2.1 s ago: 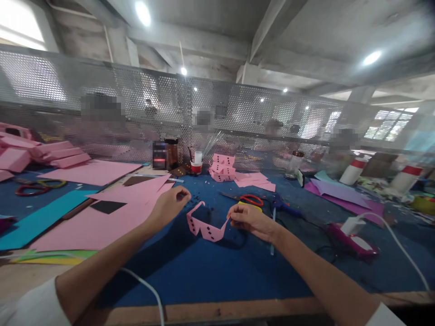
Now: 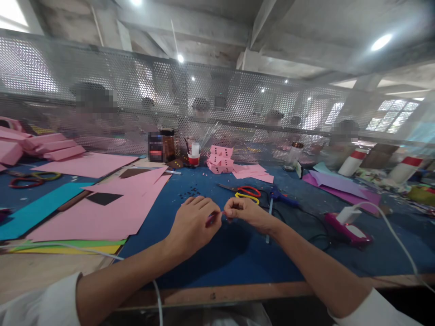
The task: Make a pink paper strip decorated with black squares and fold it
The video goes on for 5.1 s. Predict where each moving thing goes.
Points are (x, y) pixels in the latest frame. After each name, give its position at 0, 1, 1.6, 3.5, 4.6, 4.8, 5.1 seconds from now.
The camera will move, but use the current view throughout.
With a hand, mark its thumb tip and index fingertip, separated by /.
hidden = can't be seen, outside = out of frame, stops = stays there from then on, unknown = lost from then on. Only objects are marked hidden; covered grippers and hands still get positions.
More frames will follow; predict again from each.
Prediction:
pink paper glasses with black squares: (213, 218) (207, 223) (204, 217) (223, 144) (221, 152) stops
left hand: (217, 212)/(218, 217) (212, 198)/(215, 207) (194, 185)/(197, 192) (196, 192)/(199, 193) (198, 196)/(202, 196) stops
right hand: (227, 211)/(227, 215) (230, 208)/(228, 210) (225, 207)/(224, 209) (232, 141)/(233, 139) (231, 149)/(232, 145) unknown

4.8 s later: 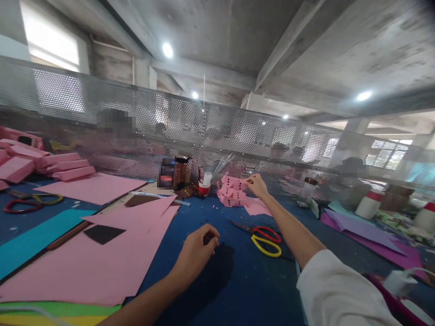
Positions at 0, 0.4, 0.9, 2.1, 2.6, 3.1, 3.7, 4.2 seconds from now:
triangular pink paper sheet: (136, 216) (136, 216) (136, 216) (136, 216) (136, 216) (146, 206) (161, 191) (220, 235)
left hand: (216, 239)/(219, 240) (214, 241)/(219, 240) (212, 238)/(217, 239) (168, 221)/(160, 223) (165, 223)/(163, 215) unknown

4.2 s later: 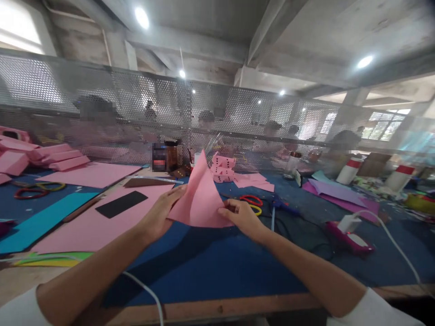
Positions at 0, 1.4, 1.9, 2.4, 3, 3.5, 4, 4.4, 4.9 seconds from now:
triangular pink paper sheet: (200, 197) (209, 246) (217, 242) (218, 245) (216, 242) stops
left hand: (190, 185)/(198, 189) (182, 217)/(186, 210) (200, 265)/(207, 264) (198, 267)/(200, 269) (196, 263)/(196, 264) (196, 262)/(192, 265) (193, 259)/(189, 262) (194, 258)/(184, 264) (195, 259)/(182, 265)
right hand: (219, 210)/(219, 213) (246, 245)/(239, 246) (240, 259)/(236, 257) (237, 270)/(236, 267) (238, 266)/(239, 264) (238, 263)/(241, 264) stops

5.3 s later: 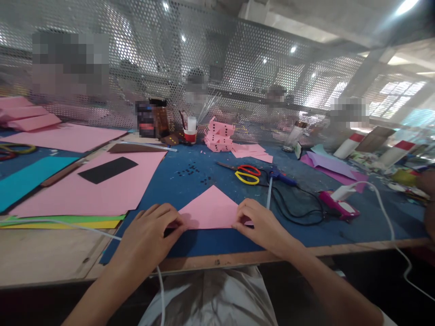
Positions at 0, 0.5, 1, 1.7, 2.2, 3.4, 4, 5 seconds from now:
left hand: (187, 225)/(182, 226) (207, 223)/(205, 227) (207, 223)/(205, 226) (209, 222)/(205, 228) (206, 222)/(202, 229) (209, 222)/(201, 228) (207, 222)/(200, 228) (198, 224)/(192, 227)
right hand: (236, 224)/(239, 224) (236, 224)/(240, 224) (223, 230)/(226, 227) (219, 224)/(222, 225) (221, 225)/(227, 225) (235, 225)/(238, 226) (241, 224)/(243, 226) (249, 223)/(251, 225)

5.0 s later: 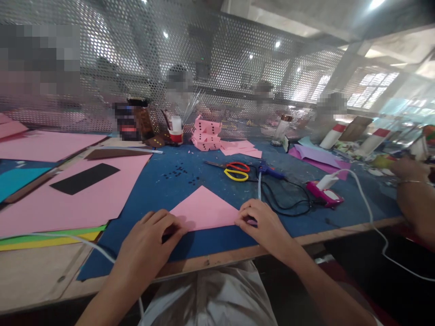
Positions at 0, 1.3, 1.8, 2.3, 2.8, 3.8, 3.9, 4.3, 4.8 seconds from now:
left hand: (186, 227)/(180, 230) (175, 228)/(166, 233) (173, 228)/(165, 233) (172, 228)/(165, 231) (170, 230)/(163, 230) (162, 229)/(151, 237) (161, 228)/(150, 237) (161, 228)/(148, 237) (158, 229)/(146, 235)
right hand: (238, 220)/(241, 223) (246, 222)/(245, 223) (248, 223)/(245, 225) (249, 223)/(247, 224) (249, 221)/(250, 223) stops

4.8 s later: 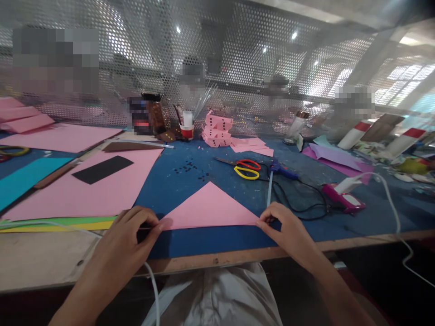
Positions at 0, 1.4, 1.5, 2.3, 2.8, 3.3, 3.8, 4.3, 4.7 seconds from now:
left hand: (168, 223)/(157, 228) (192, 230)/(200, 225) (201, 228)/(205, 224) (202, 222)/(202, 226) (206, 220)/(203, 223) stops
right hand: (260, 220)/(262, 224) (260, 221)/(262, 224) (260, 221)/(262, 224) (221, 221)/(224, 223) (223, 221)/(223, 223) (234, 222)/(232, 223) (248, 221)/(245, 223) (252, 220)/(250, 223) (254, 221)/(252, 223)

